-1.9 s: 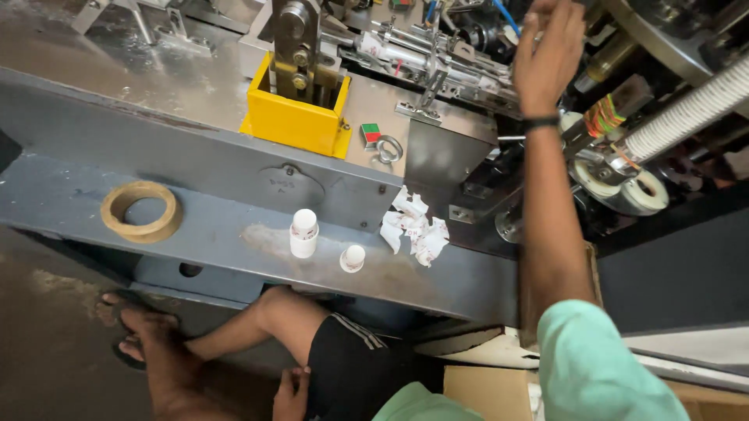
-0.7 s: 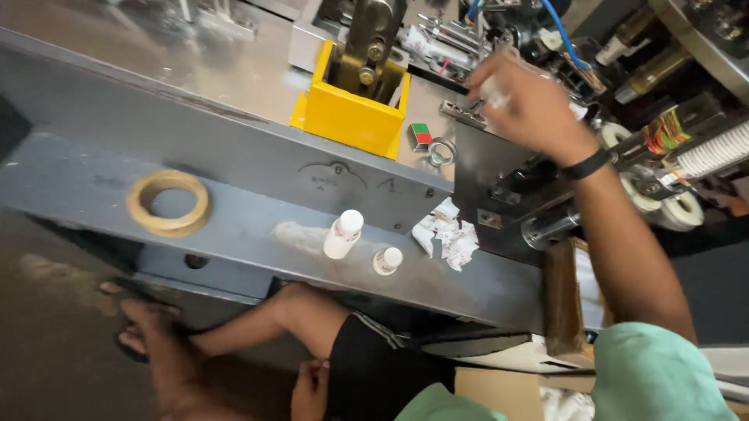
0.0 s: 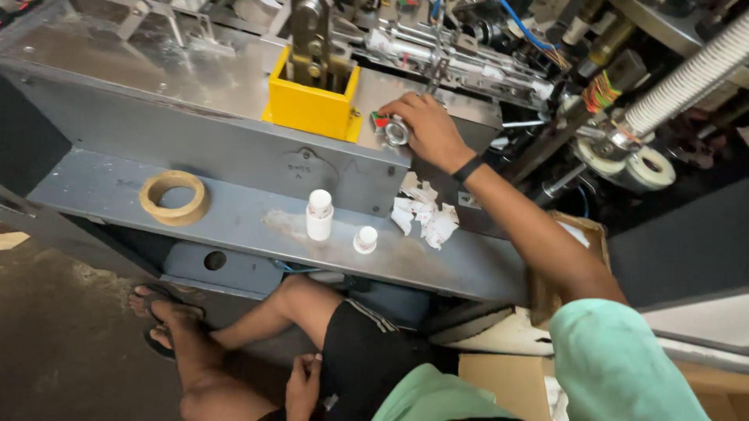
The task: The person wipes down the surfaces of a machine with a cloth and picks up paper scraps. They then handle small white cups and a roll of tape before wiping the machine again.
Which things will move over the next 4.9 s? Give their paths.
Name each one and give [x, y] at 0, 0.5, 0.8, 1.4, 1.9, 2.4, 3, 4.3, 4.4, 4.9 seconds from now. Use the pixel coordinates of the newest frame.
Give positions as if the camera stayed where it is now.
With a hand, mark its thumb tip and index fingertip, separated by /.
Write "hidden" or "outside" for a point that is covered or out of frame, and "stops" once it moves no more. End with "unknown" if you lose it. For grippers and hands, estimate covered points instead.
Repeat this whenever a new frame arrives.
left hand: [318, 353]/[312, 357] [319, 355]/[314, 358] [320, 353]/[314, 357] [322, 356]/[317, 361] [323, 354]/[318, 360] [320, 352]/[314, 360] [321, 354]/[316, 358] [320, 359]/[313, 363] [324, 352]/[314, 352] [460, 272]/[427, 227]
right hand: [409, 125]/[383, 112] [439, 146]/[452, 125] [474, 131]/[472, 133] [508, 139]/[500, 139] [496, 125]/[493, 136] [509, 126]/[496, 127] [449, 201]/[452, 185] [388, 113]/[379, 114] [395, 117]/[388, 117] [421, 175]/[411, 171]

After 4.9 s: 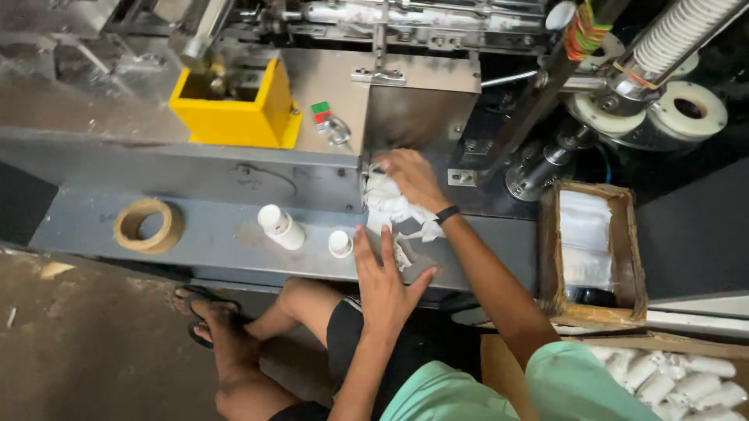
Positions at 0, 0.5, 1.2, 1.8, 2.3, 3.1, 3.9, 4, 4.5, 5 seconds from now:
crumpled white paper scraps: [396, 208] [396, 225] [401, 224] [407, 226] [403, 232] [357, 301] [361, 305] [365, 305] [382, 279] [412, 251]
white piece of paper: hidden hidden hidden [358, 213] [358, 213] [370, 210] [385, 211] [399, 233] [389, 250] hidden
left hand: [432, 270]/[384, 227] [434, 251]/[390, 204] [412, 247]/[401, 197] [403, 235]/[406, 219] [399, 213]/[391, 213] [358, 295]/[353, 299] [361, 298]/[359, 307] [363, 297]/[362, 308] [382, 272]/[379, 275] [415, 243]/[403, 241]
right hand: [389, 161]/[381, 156] [381, 195]/[377, 195] [409, 189]/[395, 181] [422, 175]/[407, 173] [403, 260]/[419, 200] [356, 228]/[372, 186] [376, 212]/[386, 208] [391, 228]/[390, 225] [390, 245]/[373, 253] [419, 220]/[399, 228]

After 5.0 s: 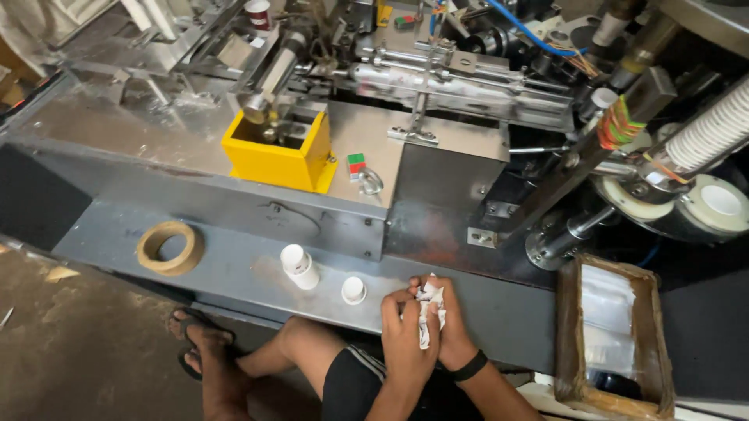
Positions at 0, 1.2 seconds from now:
left hand: [434, 307]/[421, 303] [442, 309]/[420, 283]

